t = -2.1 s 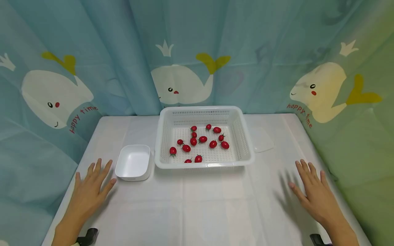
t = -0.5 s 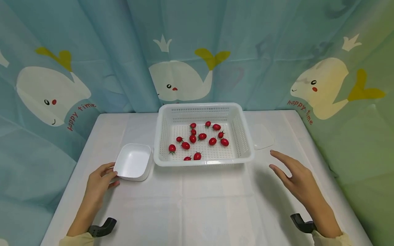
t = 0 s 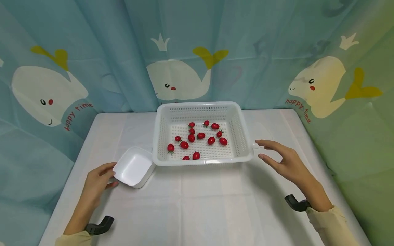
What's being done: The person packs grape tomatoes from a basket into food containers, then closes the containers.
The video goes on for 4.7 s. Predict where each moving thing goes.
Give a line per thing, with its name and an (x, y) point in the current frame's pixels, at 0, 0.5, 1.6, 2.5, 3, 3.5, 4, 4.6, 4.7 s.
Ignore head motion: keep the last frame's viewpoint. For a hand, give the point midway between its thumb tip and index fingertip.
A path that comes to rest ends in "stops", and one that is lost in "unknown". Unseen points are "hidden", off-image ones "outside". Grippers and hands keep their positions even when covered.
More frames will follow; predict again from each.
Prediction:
small white square container: (134, 167) (137, 172) (152, 185) (162, 187) (164, 188) (164, 188) (166, 188) stops
left hand: (114, 169) (117, 169) (138, 169) (147, 174) (149, 175) (146, 181) (148, 181) (152, 181) (152, 181)
right hand: (260, 151) (245, 143) (223, 130) (204, 142) (196, 151) (194, 154) (195, 158) (200, 156) (200, 154)

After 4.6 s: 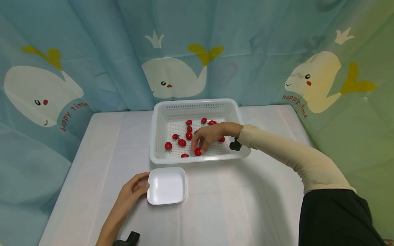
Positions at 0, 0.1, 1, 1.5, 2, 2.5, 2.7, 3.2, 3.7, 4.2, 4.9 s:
small white square container: (167, 186) (167, 186) (178, 186) (184, 186) stops
red grape tomato: (198, 152) (199, 150) (203, 161) (205, 170) (196, 182) (189, 189) (188, 192) (185, 194) (184, 196) (183, 197) (190, 197)
left hand: (150, 180) (150, 180) (161, 179) (167, 180) (170, 180) stops
right hand: (197, 153) (197, 152) (203, 163) (205, 174) (195, 185) (190, 191) (189, 193) (186, 195) (185, 196) (185, 197) (184, 194)

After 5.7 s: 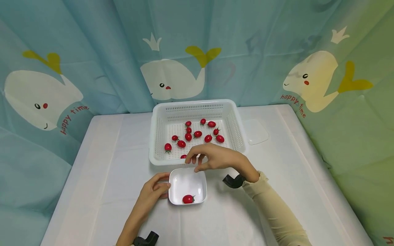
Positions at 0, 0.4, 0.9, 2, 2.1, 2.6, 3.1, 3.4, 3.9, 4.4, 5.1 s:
red grape tomato: (220, 139) (220, 139) (220, 139) (220, 139) (220, 139) (220, 139) (220, 139) (220, 135) (220, 134) (212, 133) (202, 146)
right hand: (191, 169) (193, 162) (194, 162) (199, 140) (201, 137) (210, 131) (215, 133) (217, 134) (217, 136) (209, 136) (201, 147)

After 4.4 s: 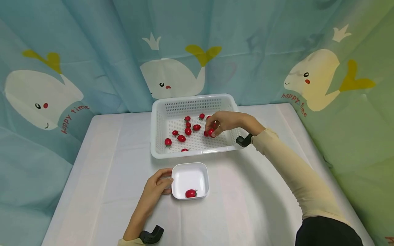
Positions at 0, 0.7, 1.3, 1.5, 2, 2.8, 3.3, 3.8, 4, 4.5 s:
red grape tomato: (212, 133) (201, 145) (193, 163) (192, 168) (187, 176) (185, 184) (185, 187) (185, 189) (184, 188) (181, 189)
right hand: (209, 135) (201, 147) (193, 165) (192, 169) (186, 178) (184, 186) (184, 188) (184, 188) (184, 188) (186, 184)

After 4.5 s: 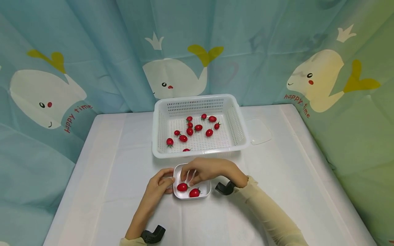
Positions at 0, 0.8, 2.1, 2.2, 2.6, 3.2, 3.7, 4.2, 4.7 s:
red grape tomato: (212, 119) (212, 119) (212, 119) (212, 119) (211, 117) (211, 117) (211, 114) (207, 110) (205, 110)
right hand: (187, 185) (195, 143) (210, 114) (210, 114) (210, 117) (210, 118) (209, 115) (207, 111) (205, 111)

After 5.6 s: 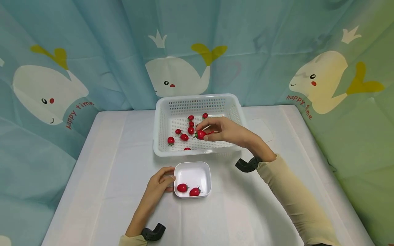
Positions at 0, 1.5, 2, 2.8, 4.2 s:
red grape tomato: (201, 135) (192, 179) (190, 183) stops
right hand: (201, 136) (191, 181) (189, 185) (192, 186) (193, 179)

